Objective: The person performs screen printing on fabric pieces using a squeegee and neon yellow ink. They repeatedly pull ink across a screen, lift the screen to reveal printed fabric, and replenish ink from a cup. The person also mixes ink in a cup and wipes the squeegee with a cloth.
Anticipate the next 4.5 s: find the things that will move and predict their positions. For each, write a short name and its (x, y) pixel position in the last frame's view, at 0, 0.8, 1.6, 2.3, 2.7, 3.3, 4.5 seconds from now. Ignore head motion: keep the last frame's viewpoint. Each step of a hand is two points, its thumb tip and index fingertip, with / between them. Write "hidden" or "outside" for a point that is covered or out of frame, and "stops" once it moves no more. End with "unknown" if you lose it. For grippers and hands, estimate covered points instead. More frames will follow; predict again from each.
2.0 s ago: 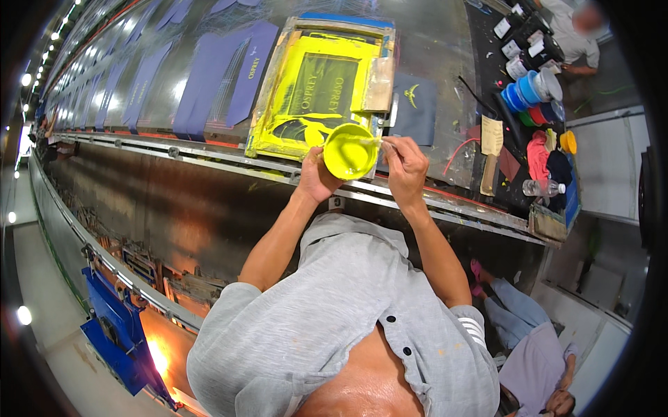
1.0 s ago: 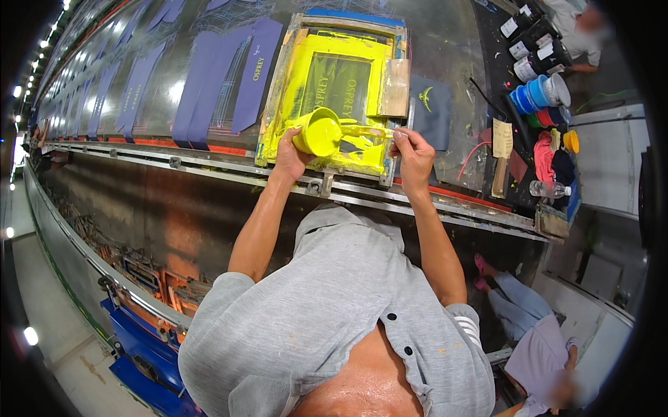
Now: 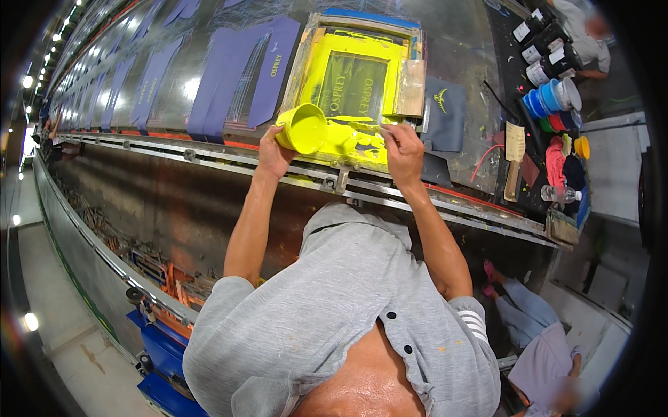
neon yellow ink cup: (304, 128) (314, 116) (286, 128) (482, 174) (539, 193) (544, 171) (544, 171)
small white ink spatula: (363, 125) (352, 150) (387, 144) (507, 184) (542, 208) (543, 185) (543, 185)
left hand: (280, 124)/(295, 114) (284, 122)/(304, 109) (269, 131)/(290, 116) (470, 158)/(480, 163) (538, 177)/(540, 186) (545, 142)/(530, 149) (584, 162)/(595, 155)
right hand: (385, 132)/(385, 127) (359, 167)/(356, 159) (403, 155)/(403, 150) (521, 196)/(523, 191) (556, 228)/(543, 218) (578, 209)/(571, 204) (584, 160)/(580, 157)

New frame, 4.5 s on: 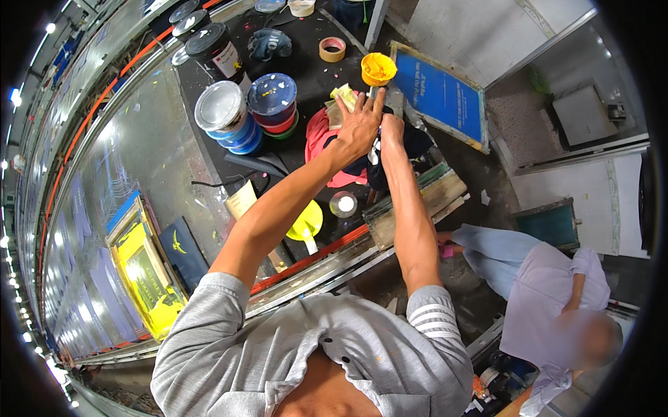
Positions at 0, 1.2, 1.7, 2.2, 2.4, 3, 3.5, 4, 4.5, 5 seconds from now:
dark navy cloth with white print: (397, 146) (375, 144) (386, 136) (393, 127) (381, 124) (386, 124) (396, 108) (374, 122) stops
wooden-handled squeegee: (157, 262) (157, 262) (157, 262) (157, 262) (157, 262) (157, 262) (157, 262) (157, 262) (157, 262) (131, 294)
left hand: (369, 124)/(379, 90) (361, 128)/(354, 78) (362, 146)/(357, 77) (358, 138)/(373, 121) (343, 134)/(352, 123) (359, 80)/(360, 67) (328, 171)/(334, 150) (186, 337)/(186, 332) (125, 335)/(124, 331) (112, 327)/(103, 322)
right hand: (377, 113)/(373, 110) (367, 116)/(369, 108) (406, 107)/(404, 99) (384, 90)/(388, 88) (363, 89)/(363, 83) (367, 80)/(357, 78) (410, 89)/(403, 87) (257, 257)/(255, 235) (149, 279)/(157, 267) (125, 307)/(122, 302)

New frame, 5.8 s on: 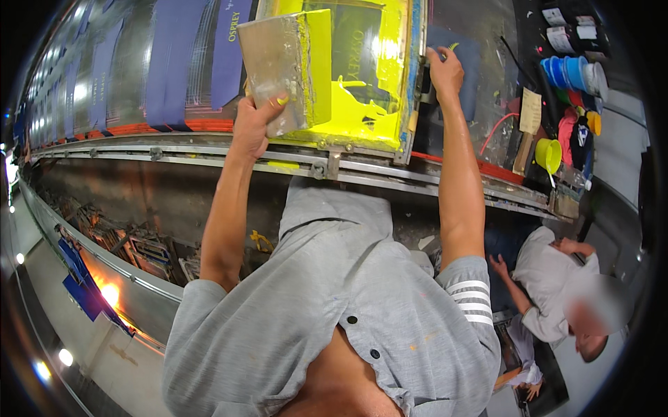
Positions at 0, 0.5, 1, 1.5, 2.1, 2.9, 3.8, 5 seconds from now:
wooden-handled squeegee: (284, 73) (256, 65) (314, 136) (342, 34) (340, 4) outside (329, 102) (330, 113)
printing screen frame with yellow ink: (350, 60) (344, 47) (340, 51) (340, 29) (335, 20) (335, 20) (323, 34) (329, 35)
left hand: (287, 97)/(285, 87) (266, 96)/(261, 71) (299, 139)/(307, 132) (328, 31)/(336, 27) outside outside (301, 96)/(310, 89) (299, 107)/(308, 99)
right hand: (429, 49)/(435, 52) (445, 59)/(442, 63) (437, 54)/(437, 58) (421, 25)/(427, 21) outside outside (388, 54)/(406, 34) (447, 49)/(447, 55)

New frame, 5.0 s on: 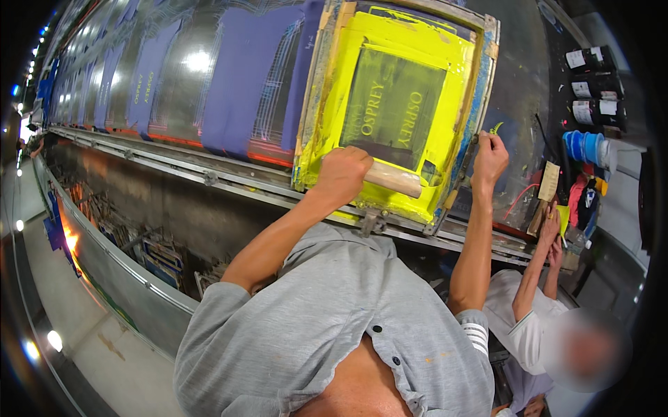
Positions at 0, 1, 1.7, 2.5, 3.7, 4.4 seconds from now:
wooden-handled squeegee: (380, 175) (320, 135) (308, 100) (105, 138) (91, 143) (118, 18)
printing screen frame with yellow ink: (392, 108) (344, 69) (321, 40) (113, 92) (120, 87) (112, 46)
left hand: (359, 170)/(368, 164) (296, 131)/(314, 121) (287, 98)/(302, 91) (102, 142)/(102, 140) (88, 141)/(90, 139) (117, 21)/(121, 20)
right hand: (484, 133)/(482, 137) (420, 87)/(417, 94) (409, 44)/(406, 51) (150, 74)/(154, 76) (132, 72)/(138, 72) (116, 19)/(124, 10)

